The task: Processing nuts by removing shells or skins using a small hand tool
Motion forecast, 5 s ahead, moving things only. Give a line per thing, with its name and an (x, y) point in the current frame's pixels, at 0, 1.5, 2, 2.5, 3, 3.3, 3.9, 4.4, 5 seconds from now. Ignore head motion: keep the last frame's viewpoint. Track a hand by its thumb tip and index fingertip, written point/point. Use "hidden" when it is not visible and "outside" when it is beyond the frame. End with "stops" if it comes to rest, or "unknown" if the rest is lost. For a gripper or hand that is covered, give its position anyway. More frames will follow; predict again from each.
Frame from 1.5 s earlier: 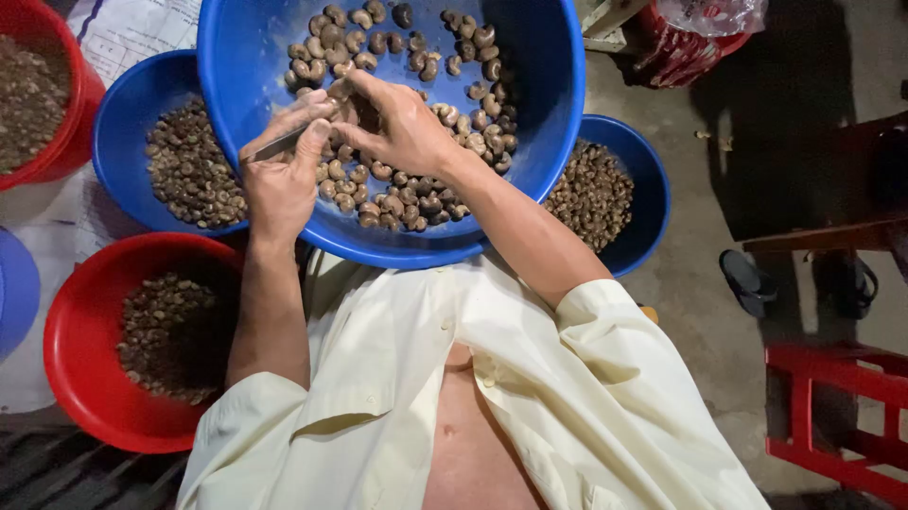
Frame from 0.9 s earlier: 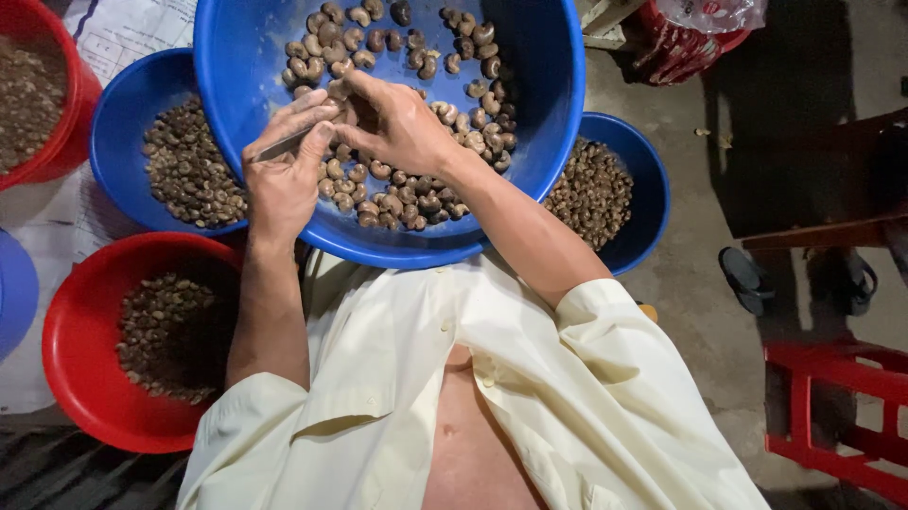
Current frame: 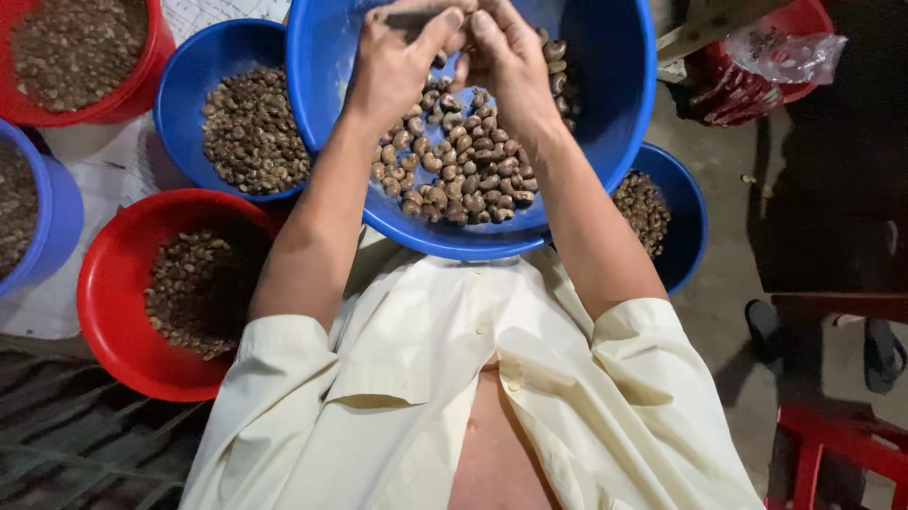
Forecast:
small metal peeling knife: (413, 21) (404, 18) (409, 23) (414, 28) (421, 36) (428, 39) (435, 41) (433, 40) (424, 40)
left hand: (456, 13)/(468, 26) (435, 8)/(442, 1) (437, 19)/(446, 11) (444, 17)/(455, 13) (456, 25)/(464, 20) (466, 29)/(474, 23) (473, 33)/(481, 26) (474, 37)/(480, 28) (462, 34)/(468, 28)
right hand: (475, 16)/(459, 13) (626, 192)/(623, 195) (704, 97)/(715, 72) (499, 62)/(500, 44) (477, 66)/(485, 54) (482, 35)/(472, 29) (479, 45)/(465, 26) (473, 46)/(466, 32) (473, 55)/(468, 44)

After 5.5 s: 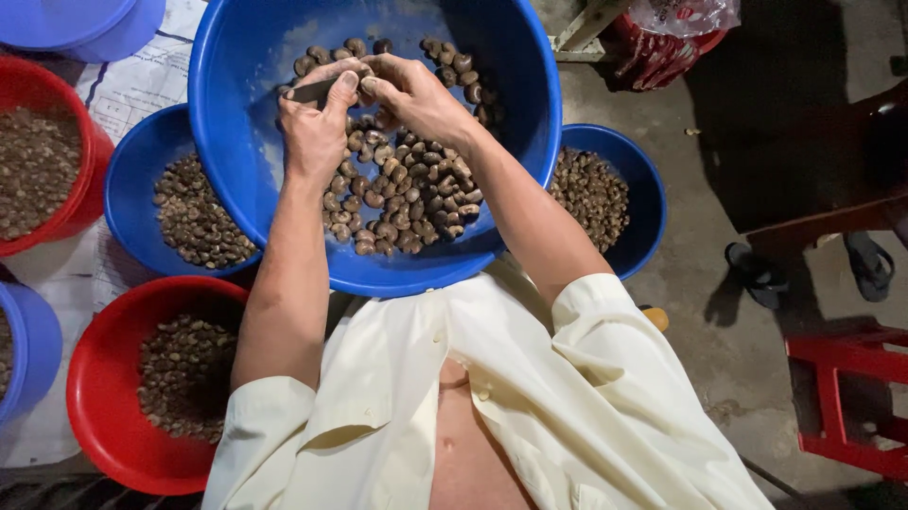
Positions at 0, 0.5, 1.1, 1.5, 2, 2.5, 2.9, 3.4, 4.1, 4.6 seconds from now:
small metal peeling knife: (318, 89) (321, 92) (316, 91) (318, 92) (315, 92) (312, 92) (302, 89) (310, 92) (292, 90) (228, 135)
left hand: (352, 73)/(361, 67) (356, 77)/(363, 65) (350, 76)/(355, 67) (352, 78)/(357, 68) (351, 76)/(357, 68) (351, 76)/(357, 70) (342, 71)/(346, 61) (350, 75)/(355, 69) (328, 70)/(338, 63) (257, 105)/(263, 92)
right hand: (367, 77)/(349, 74) (372, 68)/(355, 81) (360, 81)/(352, 75) (359, 89)/(362, 77) (359, 87)/(367, 81) (362, 87)/(369, 81) (359, 80)/(366, 85) (363, 85)/(360, 64) (384, 56)/(388, 34) (623, 101)/(628, 99)

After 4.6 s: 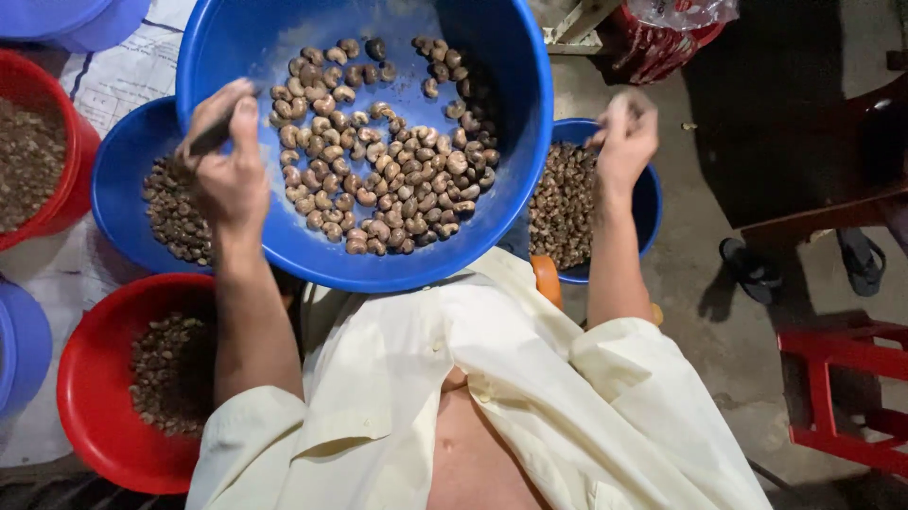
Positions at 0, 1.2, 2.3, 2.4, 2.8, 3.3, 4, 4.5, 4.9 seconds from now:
large blue plastic basin: (365, 111) (423, 114) (354, 90) (339, 84) (309, 78) (346, 87) (371, 65) (377, 63) (371, 44)
small metal peeling knife: (213, 135) (242, 167) (150, 172) (131, 172) (92, 166) (147, 150) (220, 109) (237, 99) (249, 77)
left hand: (243, 104)/(249, 90) (269, 139)/(269, 128) (168, 141)/(178, 128) (149, 139)/(161, 125) (115, 131)/(129, 116) (175, 119)/(177, 108) (244, 85)/(246, 82) (256, 81)/(262, 77) (258, 50)/(262, 40)
right hand: (619, 98)/(624, 96) (580, 131)/(583, 104) (539, 117)/(561, 79) (537, 108)/(556, 67) (516, 92)/(531, 52) (523, 105)/(537, 77) (504, 92)/(520, 71) (502, 87)/(515, 64) (485, 62)/(499, 22)

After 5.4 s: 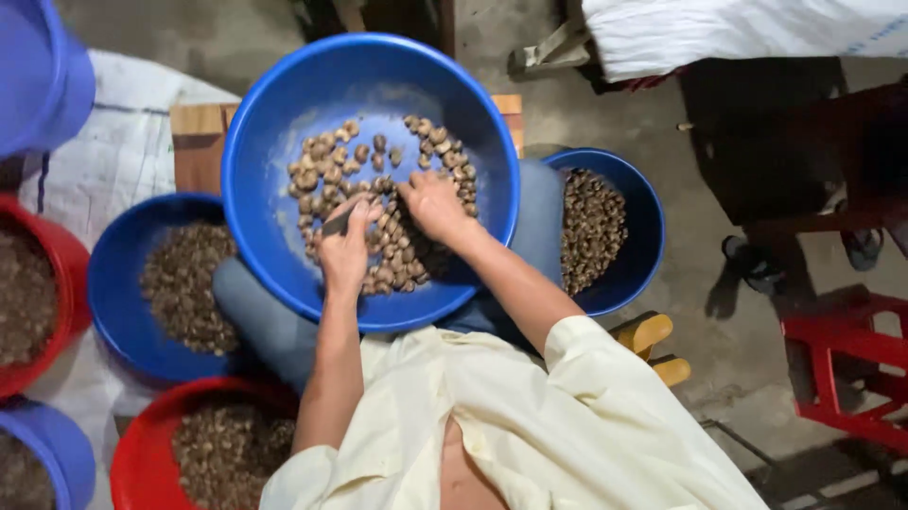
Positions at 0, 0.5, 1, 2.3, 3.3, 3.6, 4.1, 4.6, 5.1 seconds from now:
left hand: (364, 204)/(365, 198) (367, 203)/(367, 195) (376, 210)/(379, 202) stops
right hand: (408, 196)/(406, 196) (396, 205)/(395, 202) (394, 206)/(386, 193) (389, 213)/(390, 192) (393, 219)/(397, 199) (391, 216)/(393, 195) (393, 217)/(392, 198) (394, 220)/(398, 208) (396, 218)/(394, 202)

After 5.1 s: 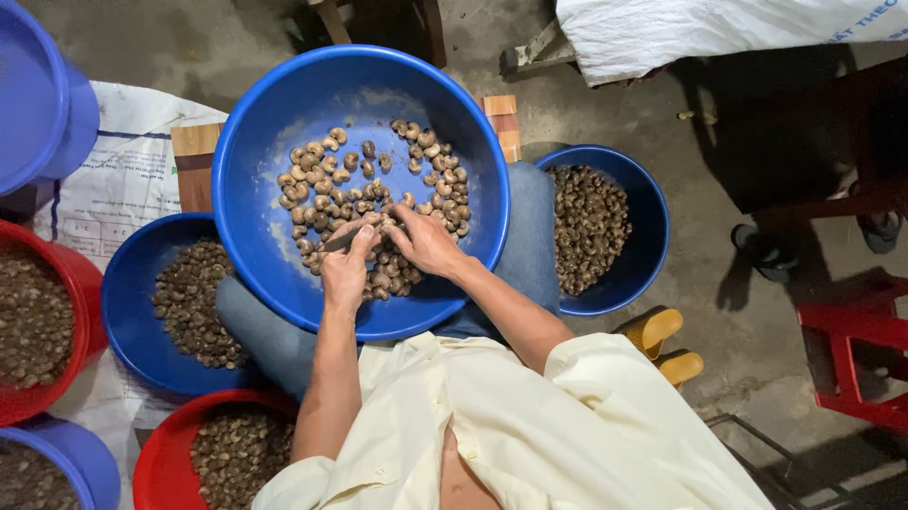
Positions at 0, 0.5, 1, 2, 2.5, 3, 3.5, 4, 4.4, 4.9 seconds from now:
small metal peeling knife: (342, 239) (345, 242) (324, 240) (328, 238) (328, 238) (335, 238) (348, 238) stops
left hand: (370, 226)/(375, 220) (372, 226)/(377, 220) (352, 224)/(357, 216) (361, 224)/(367, 213) (358, 222)/(364, 211) (364, 223)/(369, 212) (375, 226)/(376, 219) (386, 222)/(385, 217) stops
right hand: (388, 232)/(386, 215) (386, 223)/(384, 219) (450, 181)/(452, 168) (430, 196)/(426, 174) (396, 239)/(393, 232) (392, 220)/(392, 215) (393, 224)/(391, 210) (385, 230)/(386, 209) stops

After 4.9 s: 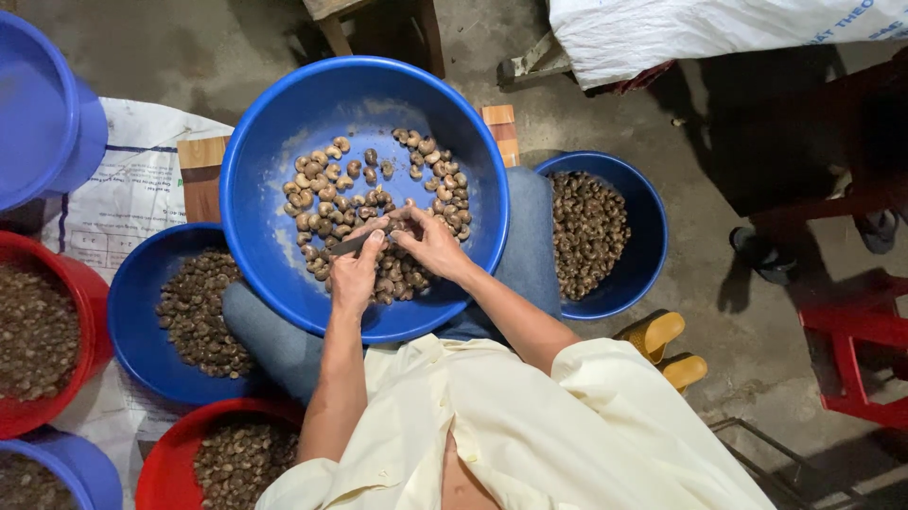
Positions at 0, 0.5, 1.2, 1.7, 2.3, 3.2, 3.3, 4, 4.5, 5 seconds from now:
right hand: (391, 235)/(390, 216) (390, 235)/(393, 216) (393, 234)/(399, 221) (394, 237)/(410, 227) (391, 233)/(401, 221) (392, 230)/(395, 222) (391, 229)/(394, 222) (390, 228)/(387, 213) stops

